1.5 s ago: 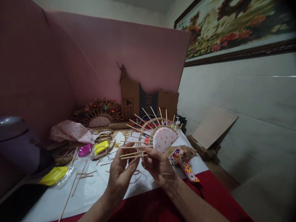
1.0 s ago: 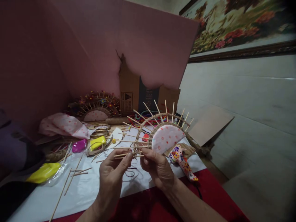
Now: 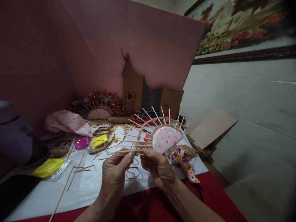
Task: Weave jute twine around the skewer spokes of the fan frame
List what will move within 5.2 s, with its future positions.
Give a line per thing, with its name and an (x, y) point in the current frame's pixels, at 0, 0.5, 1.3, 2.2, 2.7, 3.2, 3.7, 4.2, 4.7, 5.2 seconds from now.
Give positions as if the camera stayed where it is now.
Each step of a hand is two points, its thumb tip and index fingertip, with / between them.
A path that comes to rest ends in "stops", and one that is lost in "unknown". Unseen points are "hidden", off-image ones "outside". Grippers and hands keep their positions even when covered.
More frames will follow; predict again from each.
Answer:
skewer fan frame with pink dotted center: (160, 133) (161, 134) (163, 133) (164, 134) (162, 135) (160, 136) (150, 144) stops
floral hot glue gun: (181, 158) (181, 158) (181, 158) (181, 158) (181, 158) (181, 158) (181, 158) (182, 160) (188, 159) (199, 155)
left hand: (133, 154)/(132, 151) (131, 152)/(130, 155) (133, 154)/(133, 146) (130, 149)/(129, 151) (130, 151)/(128, 152) (130, 150)/(129, 151) (129, 152)/(126, 152) stops
right hand: (145, 150)/(143, 152) (143, 152)/(146, 158) (144, 155)/(145, 163) (144, 151)/(146, 156) (142, 151)/(144, 157) (141, 150)/(141, 156) (136, 154)/(131, 164) (182, 168)/(185, 160) (194, 167)/(191, 158) (197, 162)/(197, 157)

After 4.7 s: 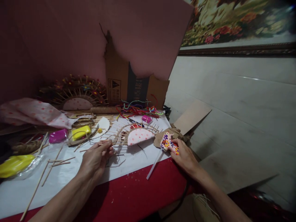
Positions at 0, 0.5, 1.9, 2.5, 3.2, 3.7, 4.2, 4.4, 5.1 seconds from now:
floral hot glue gun: (169, 144) (178, 139) (129, 145) stops
right hand: (174, 150)/(171, 142) (176, 145)/(176, 141) (130, 145)/(127, 157) (132, 145)/(126, 155) stops

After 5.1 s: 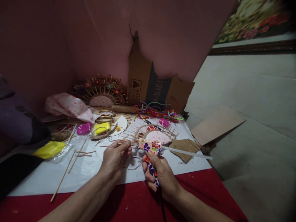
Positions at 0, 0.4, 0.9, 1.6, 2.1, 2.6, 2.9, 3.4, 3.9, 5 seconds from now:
skewer fan frame with pink dotted center: (153, 133) (153, 133) (153, 133) (153, 133) (153, 133) (153, 133) (152, 132) (151, 134) (151, 134) (174, 132)
floral hot glue gun: (151, 150) (150, 150) (150, 150) (151, 150) (150, 148) (151, 151) (159, 146) (193, 146) (200, 164) (200, 164)
right hand: (151, 151)/(144, 160) (151, 151)/(145, 161) (151, 151)/(145, 161) (151, 150)/(144, 159) (151, 149)/(143, 158) (151, 152)/(144, 160) (157, 148)/(150, 151) (191, 148)/(191, 145) (168, 156)/(161, 160) (155, 147)/(148, 142)

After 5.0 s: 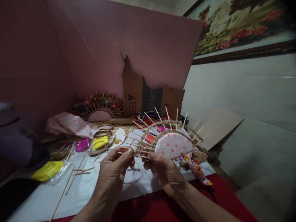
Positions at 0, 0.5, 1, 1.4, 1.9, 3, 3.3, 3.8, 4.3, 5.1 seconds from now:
right hand: (151, 155)/(144, 151) (153, 159)/(151, 155) (153, 159)/(151, 155) (153, 159)/(151, 156) (153, 160)/(150, 156) (152, 160)/(150, 156) (152, 159)/(150, 155) stops

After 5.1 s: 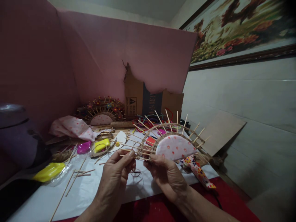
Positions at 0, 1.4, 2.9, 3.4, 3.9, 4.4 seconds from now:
skewer fan frame with pink dotted center: (169, 140) (146, 143) (141, 142) (137, 140) stops
left hand: (134, 153)/(131, 154) (123, 146)/(119, 148) (120, 148)/(118, 148) (123, 147)/(119, 149) stops
right hand: (152, 158)/(149, 153) (152, 148)/(149, 157) (156, 150)/(150, 148) (136, 147)/(132, 148) (137, 147)/(132, 147) (138, 146)/(132, 145)

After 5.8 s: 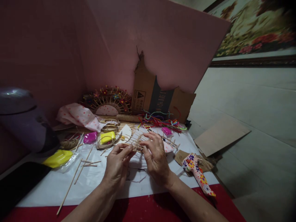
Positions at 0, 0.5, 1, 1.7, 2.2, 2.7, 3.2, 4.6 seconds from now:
right hand: (147, 149)/(140, 146) (145, 151)/(139, 148) (146, 151)/(140, 147) (145, 154)/(138, 151) (150, 155)/(145, 144) (148, 156)/(143, 145) (154, 150)/(156, 138) (148, 152)/(150, 150)

